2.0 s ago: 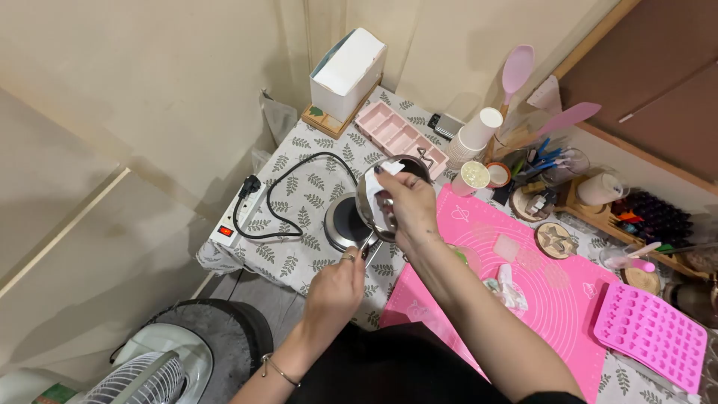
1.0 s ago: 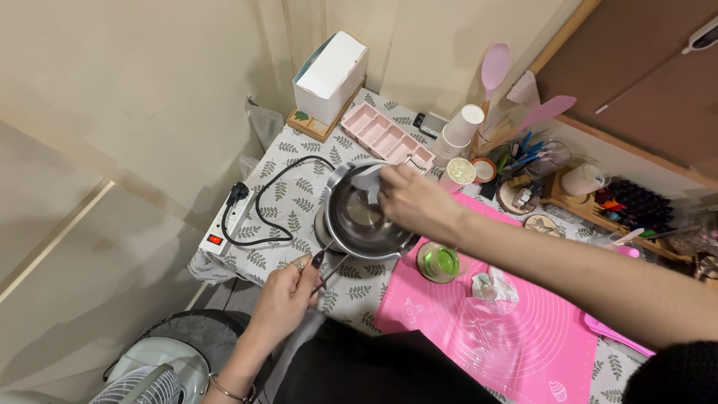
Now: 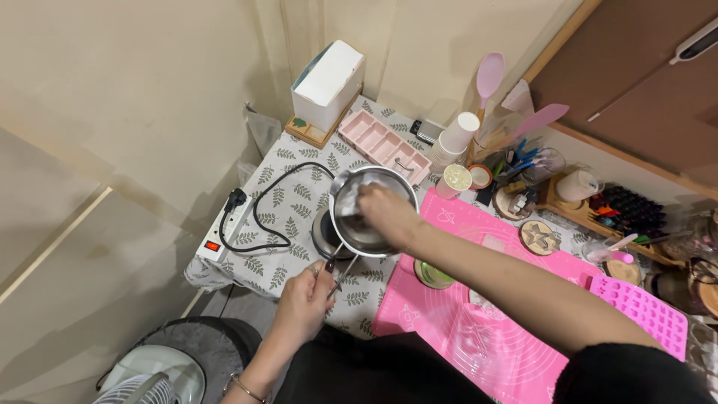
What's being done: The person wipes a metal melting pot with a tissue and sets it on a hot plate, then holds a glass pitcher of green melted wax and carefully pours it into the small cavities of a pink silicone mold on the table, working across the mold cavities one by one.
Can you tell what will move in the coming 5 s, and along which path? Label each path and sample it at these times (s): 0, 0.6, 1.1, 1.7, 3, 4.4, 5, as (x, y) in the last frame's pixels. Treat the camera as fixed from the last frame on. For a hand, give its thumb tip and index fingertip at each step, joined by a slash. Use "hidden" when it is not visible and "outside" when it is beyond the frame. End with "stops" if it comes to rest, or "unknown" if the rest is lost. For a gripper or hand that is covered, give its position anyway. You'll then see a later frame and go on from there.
steel melting pot with wire handle: (374, 211) (362, 204) (359, 195) (368, 209) (262, 198) (288, 201) (293, 206)
white tissue: (351, 198) (334, 197) (337, 215) (419, 167) hidden hidden hidden
left hand: (330, 270)/(331, 283) (322, 266)/(326, 283) (325, 255)/(327, 272) (312, 256)/(315, 264) (233, 267)/(244, 286) (253, 262)/(261, 283) (258, 267)/(267, 288)
right hand: (370, 214)/(370, 209) (346, 213)/(350, 204) (342, 225)/(337, 219) (424, 208)/(415, 199) (337, 263)/(381, 238) (329, 265)/(379, 234) (336, 268)/(383, 236)

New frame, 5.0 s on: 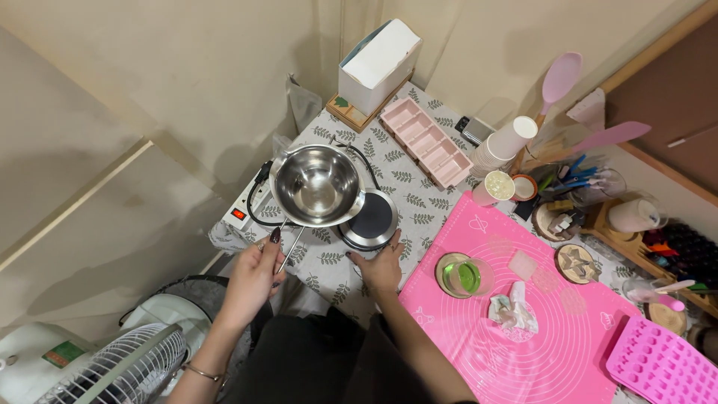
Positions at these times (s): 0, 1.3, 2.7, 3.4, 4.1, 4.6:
steel melting pot with wire handle: (316, 185) (294, 180) (331, 253) (436, 279) stops
white tissue: hidden (372, 271) (423, 324) (460, 338) (546, 340) (526, 341)
left hand: (274, 239)/(279, 261) (263, 244)/(272, 264) (278, 281)/(277, 308) (293, 284)/(287, 284) (543, 340)/(547, 326) (546, 339)/(551, 317)
right hand: (349, 253)/(401, 230) (384, 246)/(374, 238) (452, 309)/(433, 296) (489, 327)/(473, 312) (560, 350)/(553, 331) (527, 349)/(526, 348)

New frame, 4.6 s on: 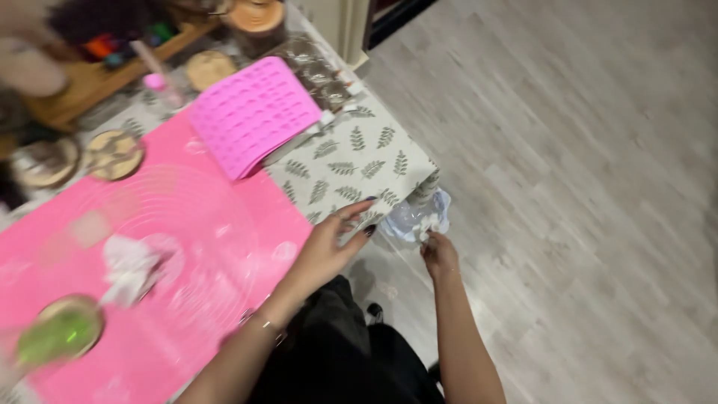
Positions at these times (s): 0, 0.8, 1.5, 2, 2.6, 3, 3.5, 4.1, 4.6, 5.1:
white tissue: (427, 228) hidden hidden hidden hidden hidden hidden outside hidden hidden
crumpled white tissue with green stains: (130, 269) (130, 269) (130, 269) (130, 269) (130, 269) (439, 251) (540, 351) outside hidden hidden
left hand: (365, 239)/(368, 208) (310, 274)/(321, 204) (378, 215)/(382, 171) (399, 255)/(406, 215) (413, 304)/(423, 269) (417, 251)/(435, 233) (511, 356)/(520, 324) (419, 376)/(415, 328) (386, 364)/(384, 324) (287, 394)/(266, 367)
right hand: (430, 235)/(431, 234) (388, 292)/(384, 293) (421, 386)/(419, 367) (410, 402)/(411, 386) (423, 389)/(423, 382) outside (537, 322)/(515, 296) outside unknown

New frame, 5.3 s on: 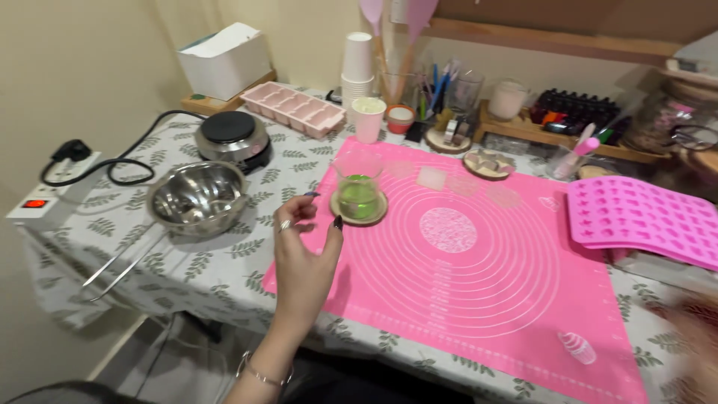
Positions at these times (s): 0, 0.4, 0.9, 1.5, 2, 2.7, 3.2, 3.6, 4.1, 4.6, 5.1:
glass pitcher of green wax: (358, 186) (358, 186) (358, 185) (391, 194) (414, 196) stops
round wooden coaster: (359, 204) (359, 204) (357, 204) (388, 212) (416, 212) stops
pink silicone mold with small cavities: (647, 219) (647, 219) (647, 219) (647, 219) (647, 219) (647, 220) (548, 251) (502, 279) stops
left hand: (336, 227)/(314, 200) (352, 234)/(322, 192) (350, 235)/(332, 182) (378, 237)/(365, 194) (400, 245)/(386, 236) (579, 210)/(573, 217) (480, 239)/(474, 226) (443, 275)/(433, 252) (437, 273)/(430, 251) (403, 309)/(403, 262) (369, 303)/(331, 232)
right hand: (647, 314)/(639, 291) (378, 234)/(393, 188) (370, 231)/(380, 179) (398, 238)/(414, 185) (593, 237)/(588, 225) (713, 240)/outside (624, 275)/(627, 255) (576, 312)/(573, 301) (574, 307)/(576, 291) (547, 276)/(546, 258) (419, 211)/(439, 163)

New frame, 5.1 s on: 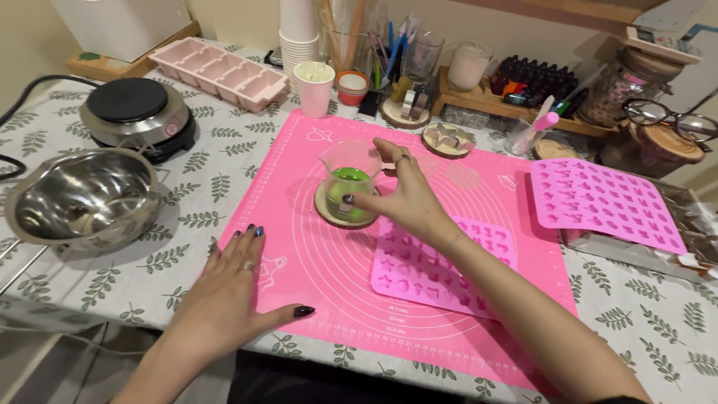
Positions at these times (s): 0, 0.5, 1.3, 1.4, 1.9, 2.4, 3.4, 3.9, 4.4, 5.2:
glass pitcher of green wax: (351, 180) (356, 181) (476, 210) (488, 216) (488, 205) (462, 202) (451, 203) (451, 203) (449, 203) (445, 204)
left hand: (300, 311)/(253, 228) (307, 285)/(259, 203) (378, 225)/(371, 183) (390, 235)/(384, 179) (389, 272)/(395, 186) (391, 269)/(394, 177) (384, 248)/(376, 159) (386, 256)/(379, 163) (374, 243)/(369, 158) (382, 253)/(371, 156)
right hand: (355, 198)/(379, 138) (349, 191)/(371, 143) (482, 216)/(491, 169) (494, 223)/(505, 176) (500, 214)/(508, 170) (471, 212)/(481, 165) (449, 221)/(455, 178) (448, 219)/(455, 178) (444, 219)/(449, 177) (440, 221)/(446, 178)

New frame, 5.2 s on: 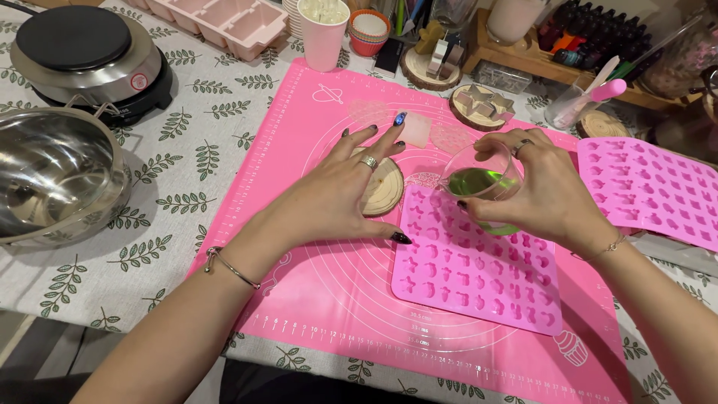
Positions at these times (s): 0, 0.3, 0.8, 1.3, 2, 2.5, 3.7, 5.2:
glass pitcher of green wax: (484, 186) (482, 185) (479, 186) (481, 186) (502, 188) (531, 203) (551, 205) (537, 208)
left hand: (403, 246)/(395, 121) (400, 243)/(393, 119) (399, 243)/(393, 121) (400, 243)/(391, 112) (395, 247)/(395, 112) (430, 245)/(422, 141) (420, 262)/(423, 142) (408, 258)/(414, 153)
right hand: (474, 206)/(484, 151) (472, 206)/(483, 153) (469, 205)/(479, 154) (472, 207)/(479, 153) (500, 203)/(509, 149) (531, 218)/(551, 157) (549, 220)/(571, 160) (535, 221)/(548, 160)

